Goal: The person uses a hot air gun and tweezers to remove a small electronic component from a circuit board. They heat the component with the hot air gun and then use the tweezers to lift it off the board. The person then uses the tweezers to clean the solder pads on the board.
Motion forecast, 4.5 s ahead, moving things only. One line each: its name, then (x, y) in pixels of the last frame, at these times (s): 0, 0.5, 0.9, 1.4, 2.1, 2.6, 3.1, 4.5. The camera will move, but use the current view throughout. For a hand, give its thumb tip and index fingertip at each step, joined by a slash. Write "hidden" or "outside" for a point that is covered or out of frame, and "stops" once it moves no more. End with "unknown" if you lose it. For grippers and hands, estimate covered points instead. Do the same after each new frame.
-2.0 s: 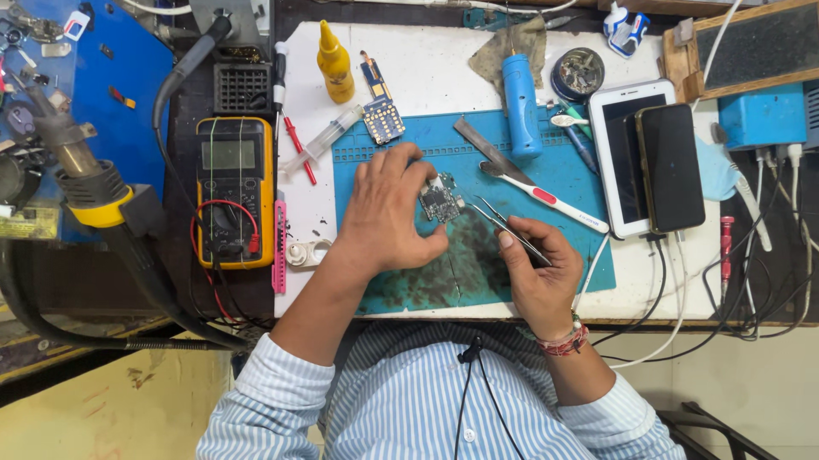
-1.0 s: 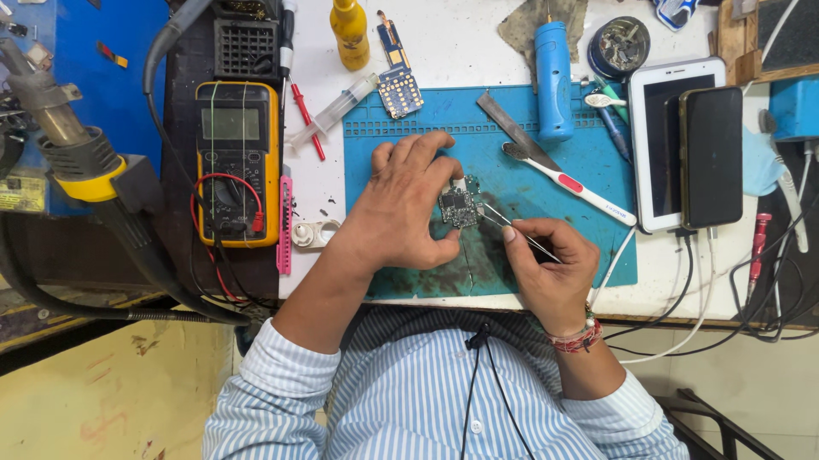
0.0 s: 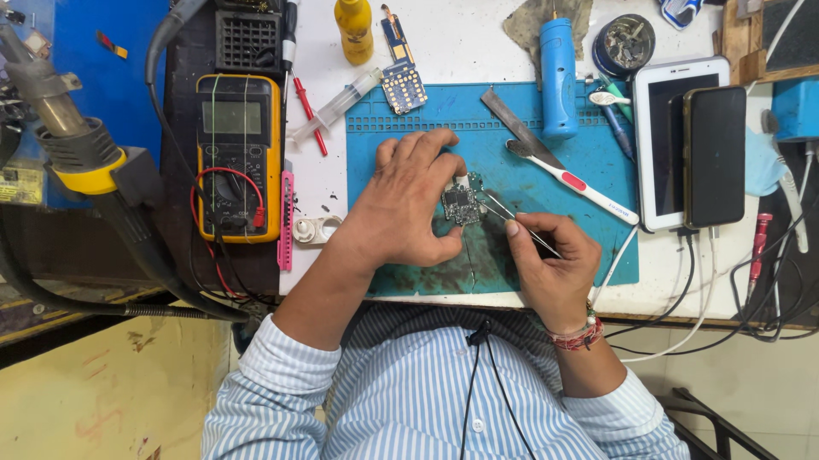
metal tweezers: (522, 226) (521, 225) (520, 224) (520, 226) (520, 225) (520, 225) (518, 224) (446, 293)
right hand: (513, 225)/(519, 217) (512, 225)/(520, 217) (511, 225)/(519, 217) (510, 224)/(518, 217) (511, 226)/(519, 218) (511, 225)/(518, 217) (510, 225)/(517, 218) (469, 309)/(492, 190)

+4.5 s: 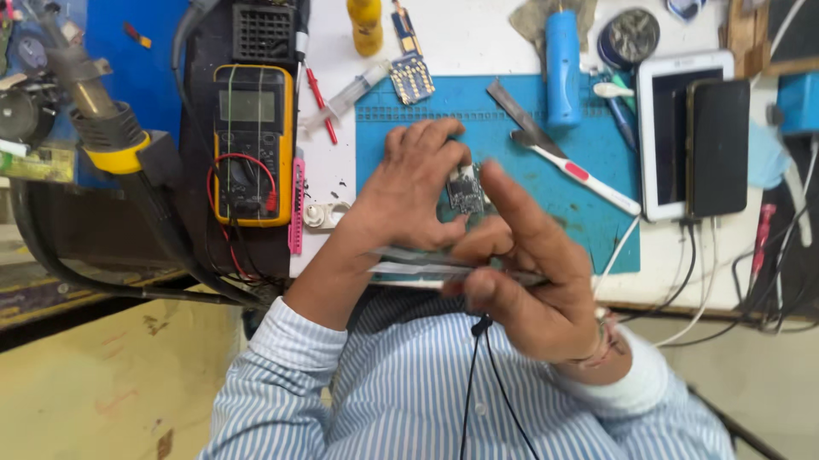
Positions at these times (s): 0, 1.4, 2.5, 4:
small green circuit board: (466, 190) (469, 218) (455, 223) (453, 222)
metal tweezers: (454, 267) (539, 230) (521, 238) (512, 236)
left hand: (469, 228)/(463, 165) (472, 247)/(459, 199) (449, 247)/(441, 215) (462, 249)/(450, 226)
right hand: (476, 283)/(500, 172) (520, 230)/(527, 213) (504, 233)/(509, 225) (493, 232)/(498, 222)

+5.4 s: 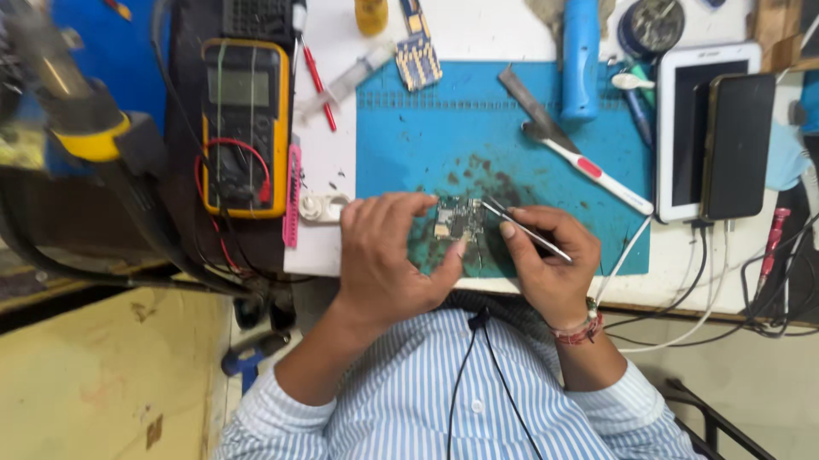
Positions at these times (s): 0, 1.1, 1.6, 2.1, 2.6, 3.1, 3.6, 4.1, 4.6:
metal tweezers: (527, 231) (523, 242) stops
right hand: (509, 227)/(519, 216) (503, 232)/(510, 230) stops

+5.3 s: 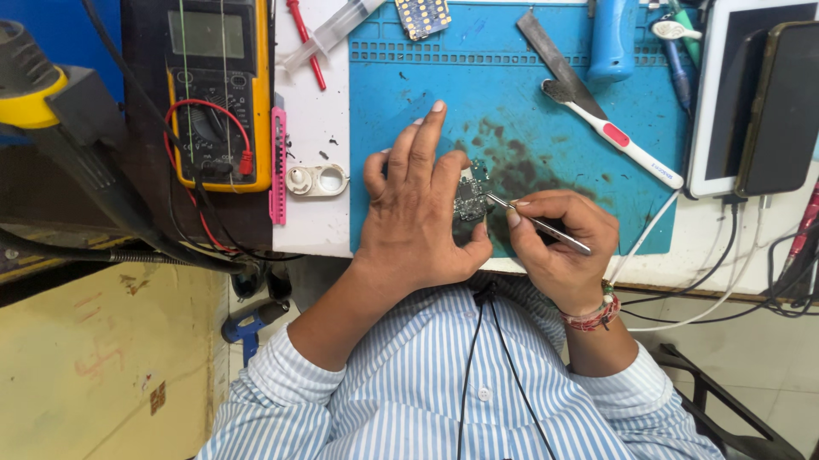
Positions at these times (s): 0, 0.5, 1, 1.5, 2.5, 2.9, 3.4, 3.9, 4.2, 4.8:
small green circuit board: (470, 192) (469, 175) (486, 179) stops
metal tweezers: (539, 224) (540, 227) (567, 218) (549, 222) (540, 225) stops
left hand: (478, 230)/(458, 161) (485, 218)/(490, 178) (502, 212)/(473, 145) (471, 216)/(472, 148) (475, 220)/(461, 168) stops
right hand: (516, 213)/(524, 208) (512, 216)/(523, 208) (548, 208)/(560, 198) (528, 216)/(540, 204) (521, 218)/(528, 207) stops

